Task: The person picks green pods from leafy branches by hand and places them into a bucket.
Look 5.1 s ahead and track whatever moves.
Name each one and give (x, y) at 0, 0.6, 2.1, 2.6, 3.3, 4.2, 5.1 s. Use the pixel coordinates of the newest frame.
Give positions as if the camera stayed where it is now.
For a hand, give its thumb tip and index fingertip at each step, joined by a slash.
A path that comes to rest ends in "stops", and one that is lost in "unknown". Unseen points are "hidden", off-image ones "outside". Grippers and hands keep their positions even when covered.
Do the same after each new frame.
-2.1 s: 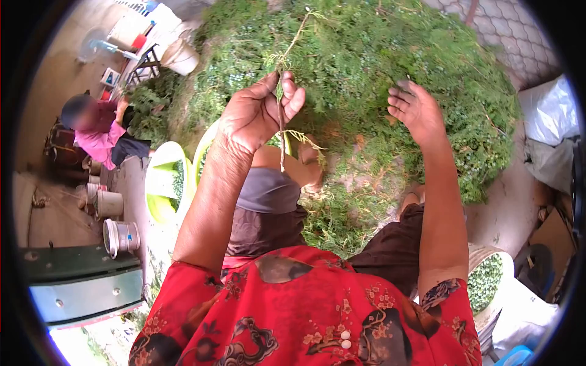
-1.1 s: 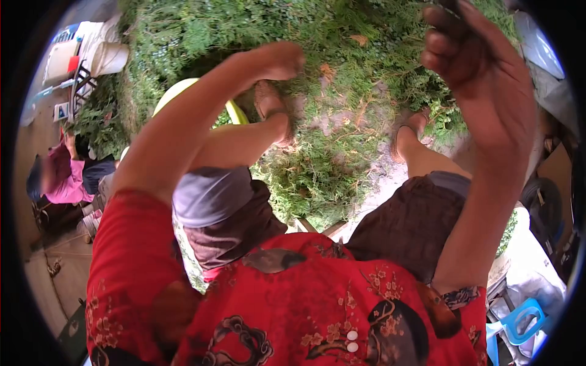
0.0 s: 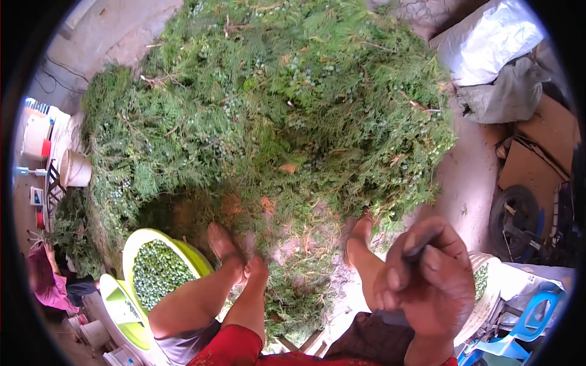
forked leafy cypress branch: hidden hidden (374, 107) (379, 121) (298, 232) (241, 238) (255, 240)
left hand: (262, 261)/(257, 259) (326, 139)/(325, 141) (365, 87)/(362, 94) (358, 101)/(353, 112) (258, 237)/(274, 213) (160, 195)/(168, 189) (224, 198)/(226, 193)
right hand: (436, 252)/(415, 241) (360, 336)/(340, 312) (380, 218)/(384, 191) (409, 201)/(419, 176) (268, 269)/(272, 178) (238, 219)/(235, 191) (232, 222)/(237, 177)

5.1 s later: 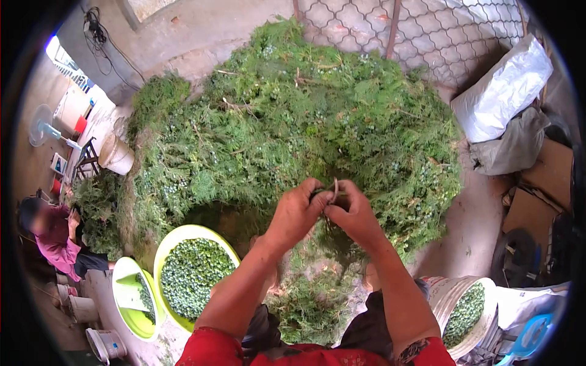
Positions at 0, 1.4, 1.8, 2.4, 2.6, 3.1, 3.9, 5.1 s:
forked leafy cypress branch: (337, 220) (352, 197) (350, 198) (353, 202) (352, 207) (362, 204) (374, 198) (353, 207)
handful of green pods: hidden (306, 203) hidden hidden hidden hidden (178, 264) hidden
left hand: (327, 193)/(324, 193) (305, 181)/(309, 190) (321, 193)/(320, 193) (337, 212)/(332, 197) (344, 214)/(341, 203) (336, 220)/(335, 236) (170, 259)/(177, 262) (319, 237)/(323, 236)
right hand: (330, 206)/(330, 186) (371, 172)/(366, 174) (381, 169)/(374, 173) (385, 168)/(375, 171) (378, 169)/(370, 173) (388, 167)/(384, 170) (395, 169)/(390, 168) (367, 184)/(362, 180)

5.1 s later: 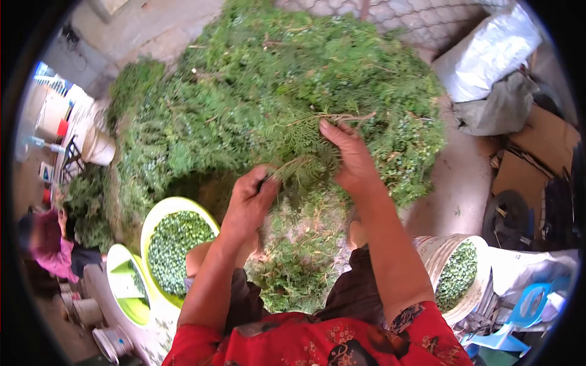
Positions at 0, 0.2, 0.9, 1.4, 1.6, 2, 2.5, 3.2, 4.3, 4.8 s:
forked leafy cypress branch: (311, 146) (322, 148) (328, 157) (316, 159) (315, 161) (340, 148) (313, 151) (307, 165) (304, 162) (304, 174)
left hand: (277, 181)/(282, 180) (281, 191)/(273, 199) (283, 213)/(289, 236) (280, 219)/(292, 201) (276, 205)/(287, 197) (247, 223)/(263, 226) (181, 236)/(179, 231) (298, 199)/(289, 158) (281, 184)/(285, 174) (295, 180)/(290, 170)
right hand: (324, 121)/(320, 120) (340, 119)/(337, 121) (345, 120)/(343, 125) (343, 115)/(341, 118) (342, 114)/(340, 117) (373, 115)/(366, 117) (341, 125)/(332, 124) (318, 130)/(304, 129) (304, 134)/(307, 142) (293, 151)/(300, 155)

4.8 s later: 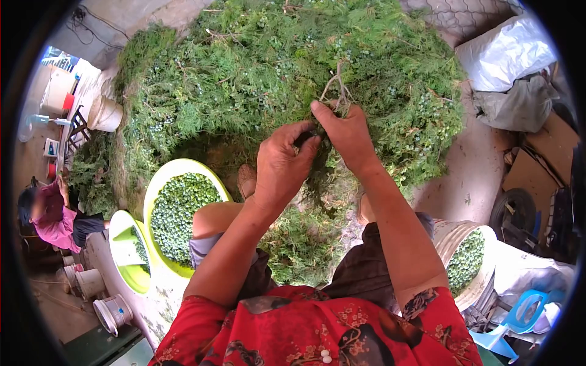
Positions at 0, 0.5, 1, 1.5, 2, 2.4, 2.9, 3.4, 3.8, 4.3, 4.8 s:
forked leafy cypress branch: (326, 133) (333, 124) (339, 122) (334, 117) (334, 118) (329, 121) (333, 117) (328, 111) (325, 122) (357, 114) (324, 137)
handful of green pods: hidden hidden hidden hidden hidden hidden hidden (280, 157) (290, 167) (264, 198) (213, 213)
left hand: (316, 138)/(311, 127) (295, 125)/(299, 123) (331, 137)/(329, 136) (305, 123)/(309, 127) (325, 136)/(321, 130) (310, 124)/(312, 122) (284, 122)/(287, 136) (287, 133)/(296, 139) (300, 145)/(306, 155) (255, 178)/(284, 170) (202, 184)/(222, 171)
right hand: (315, 107)/(322, 113) (340, 89)/(338, 102) (337, 88)/(328, 93) (337, 82)/(328, 94) (333, 86)/(328, 97) (320, 89)/(326, 92) (342, 79)/(343, 89) (332, 83)/(327, 87) (327, 83)/(324, 95) (363, 78)/(382, 93) (319, 84)/(314, 98)

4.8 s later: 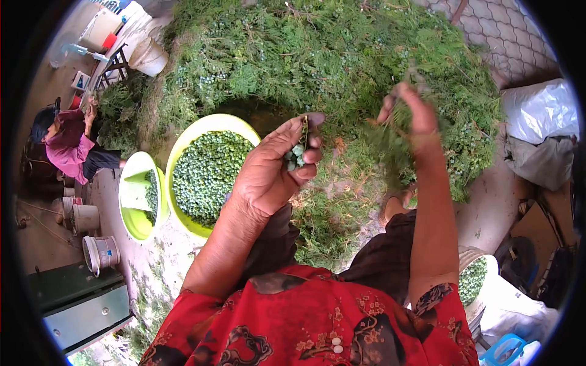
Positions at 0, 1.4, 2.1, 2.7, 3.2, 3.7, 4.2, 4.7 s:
forked leafy cypress branch: (399, 126) (357, 132) (358, 130) (374, 127) (396, 123) (365, 130) (280, 140) (258, 166)
handful of green pods: (295, 157) (313, 144) (316, 145) (318, 147) (305, 131) (287, 138) (219, 169) (209, 210)
left hand: (296, 125)/(317, 121) (311, 115)/(320, 126) (330, 124)/(329, 124) (321, 112)/(332, 125) (293, 107)/(318, 103) (267, 113)/(302, 108) (189, 142)/(228, 136) (190, 175)/(212, 179)
right hand: (409, 81)/(400, 91) (334, 125)/(336, 117) (338, 123)/(335, 124) (360, 104)/(365, 117) (396, 89)/(395, 98) (346, 112)/(346, 118) (245, 158)/(248, 143) (215, 179)/(228, 166)

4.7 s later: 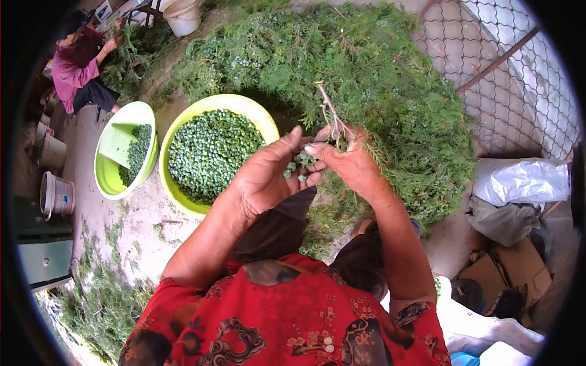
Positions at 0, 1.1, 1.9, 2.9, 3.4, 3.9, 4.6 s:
forked leafy cypress branch: (353, 146) (347, 165) (383, 182) (417, 206) (415, 210) (417, 207) (412, 206)
handful of green pods: (299, 166) (283, 185) hidden hidden hidden hidden hidden
left hand: (296, 130)/(315, 141) (299, 156)/(300, 162) (204, 155)/(206, 150) (391, 226)/(405, 215) (376, 227)/(374, 221) (374, 219)/(380, 215) (373, 226)/(384, 210)
right hand: (313, 142)/(317, 139) (323, 138)/(325, 139) (382, 155)/(379, 156) (441, 170)/(423, 165) (451, 177)/(425, 172) (433, 196)/(426, 180) (403, 184)/(409, 183)

